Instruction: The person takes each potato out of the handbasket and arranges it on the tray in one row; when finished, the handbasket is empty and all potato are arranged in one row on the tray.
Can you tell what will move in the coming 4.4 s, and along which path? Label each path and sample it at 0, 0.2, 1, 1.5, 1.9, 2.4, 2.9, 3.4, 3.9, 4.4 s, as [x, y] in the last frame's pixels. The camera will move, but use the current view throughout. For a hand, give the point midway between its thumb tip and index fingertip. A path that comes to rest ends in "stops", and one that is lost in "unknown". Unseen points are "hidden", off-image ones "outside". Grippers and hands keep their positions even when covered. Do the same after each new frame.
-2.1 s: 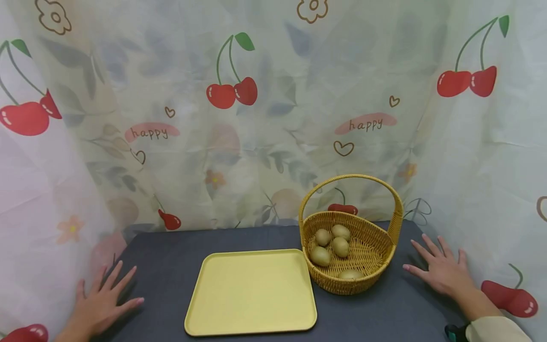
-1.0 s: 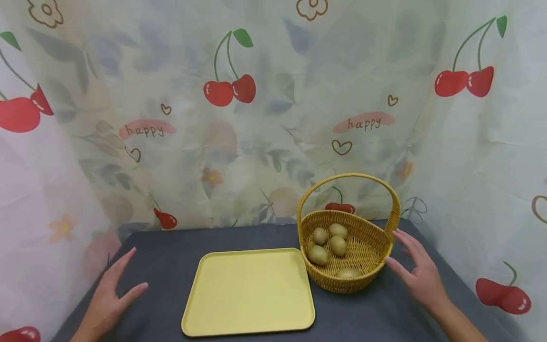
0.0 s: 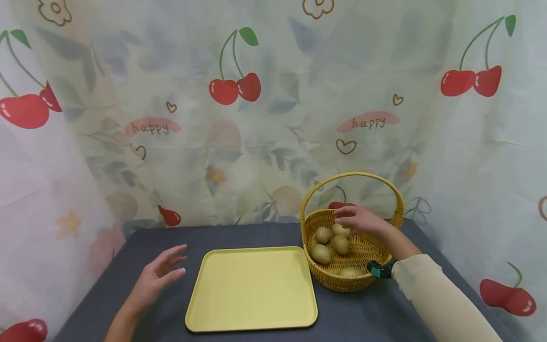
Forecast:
brown potato: [341, 244] [341, 244] [337, 246] [339, 237] [339, 238] [318, 248] [277, 245] [241, 255] [218, 284] [203, 294]
left hand: [189, 254] [193, 259] [201, 285] stops
right hand: [332, 215] [331, 220] [328, 245] [331, 236] [332, 235] [312, 246] [271, 243] [238, 253] [215, 279] [202, 288]

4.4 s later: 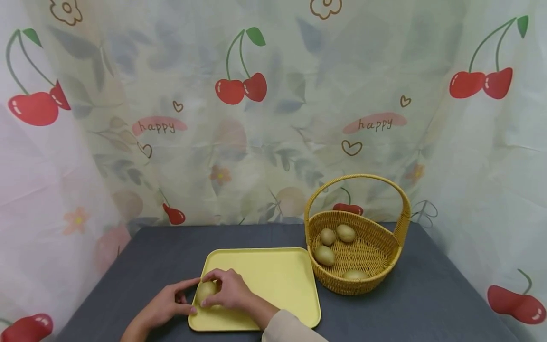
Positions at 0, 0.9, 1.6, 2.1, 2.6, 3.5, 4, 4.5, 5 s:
brown potato: [345, 233] [345, 233] [345, 233] [345, 233] [345, 233] [342, 239] [341, 235] [341, 242] [323, 250]
right hand: [205, 287] [218, 280] [258, 269] [309, 250] [331, 222] [336, 237] [335, 234] [332, 240] [315, 248]

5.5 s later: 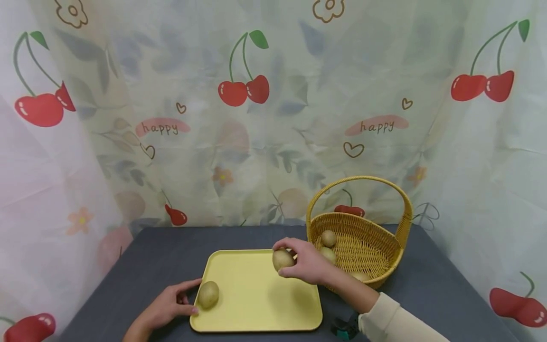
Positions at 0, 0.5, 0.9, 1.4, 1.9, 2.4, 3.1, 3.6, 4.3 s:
brown potato: [283, 260] [250, 279] [233, 287] [228, 291] stops
right hand: [276, 257] [245, 276] [230, 281] [224, 284] [225, 287] [231, 278] [288, 256] [324, 246] [337, 271]

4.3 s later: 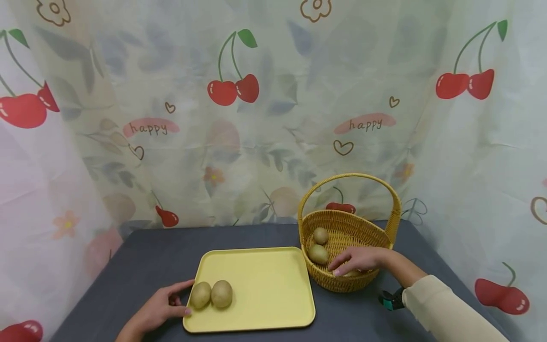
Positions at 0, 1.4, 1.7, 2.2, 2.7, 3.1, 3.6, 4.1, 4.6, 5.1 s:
brown potato: [349, 274] [316, 250] [297, 259] [268, 269] [245, 287] [241, 291] stops
right hand: [329, 267] [311, 245] [290, 254] [260, 265] [240, 281] [234, 285] [234, 286] [251, 269] [289, 243] [308, 231]

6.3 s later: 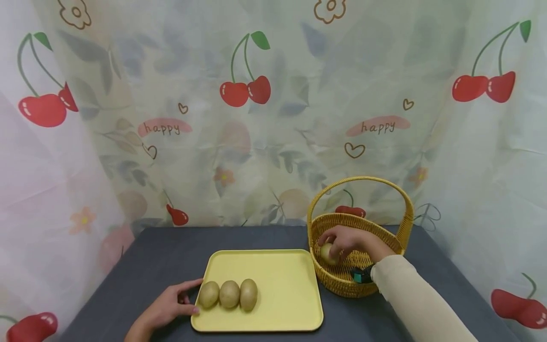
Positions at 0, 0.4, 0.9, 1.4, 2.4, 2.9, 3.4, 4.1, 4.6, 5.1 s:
brown potato: [330, 254] [327, 246] [317, 253] [288, 270] [268, 289] stops
right hand: [323, 249] [322, 239] [313, 250] [282, 265] [264, 282] [263, 284] [263, 287] [264, 283] [286, 257] [317, 229]

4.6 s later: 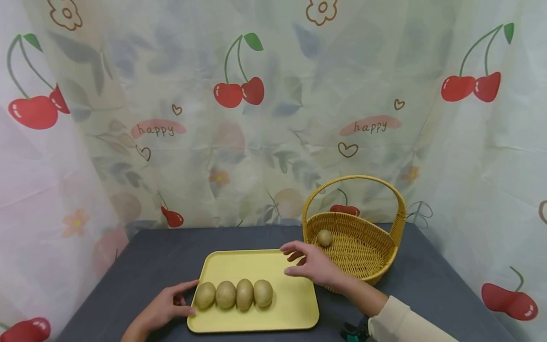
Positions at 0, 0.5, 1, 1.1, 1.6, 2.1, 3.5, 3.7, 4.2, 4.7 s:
brown potato: [325, 238] [325, 238] [325, 238] [325, 238] [325, 240] [328, 239] [287, 289] [283, 290] stops
right hand: [282, 257] [311, 228] [316, 224] [316, 225] [318, 241] [321, 242] [281, 285] stops

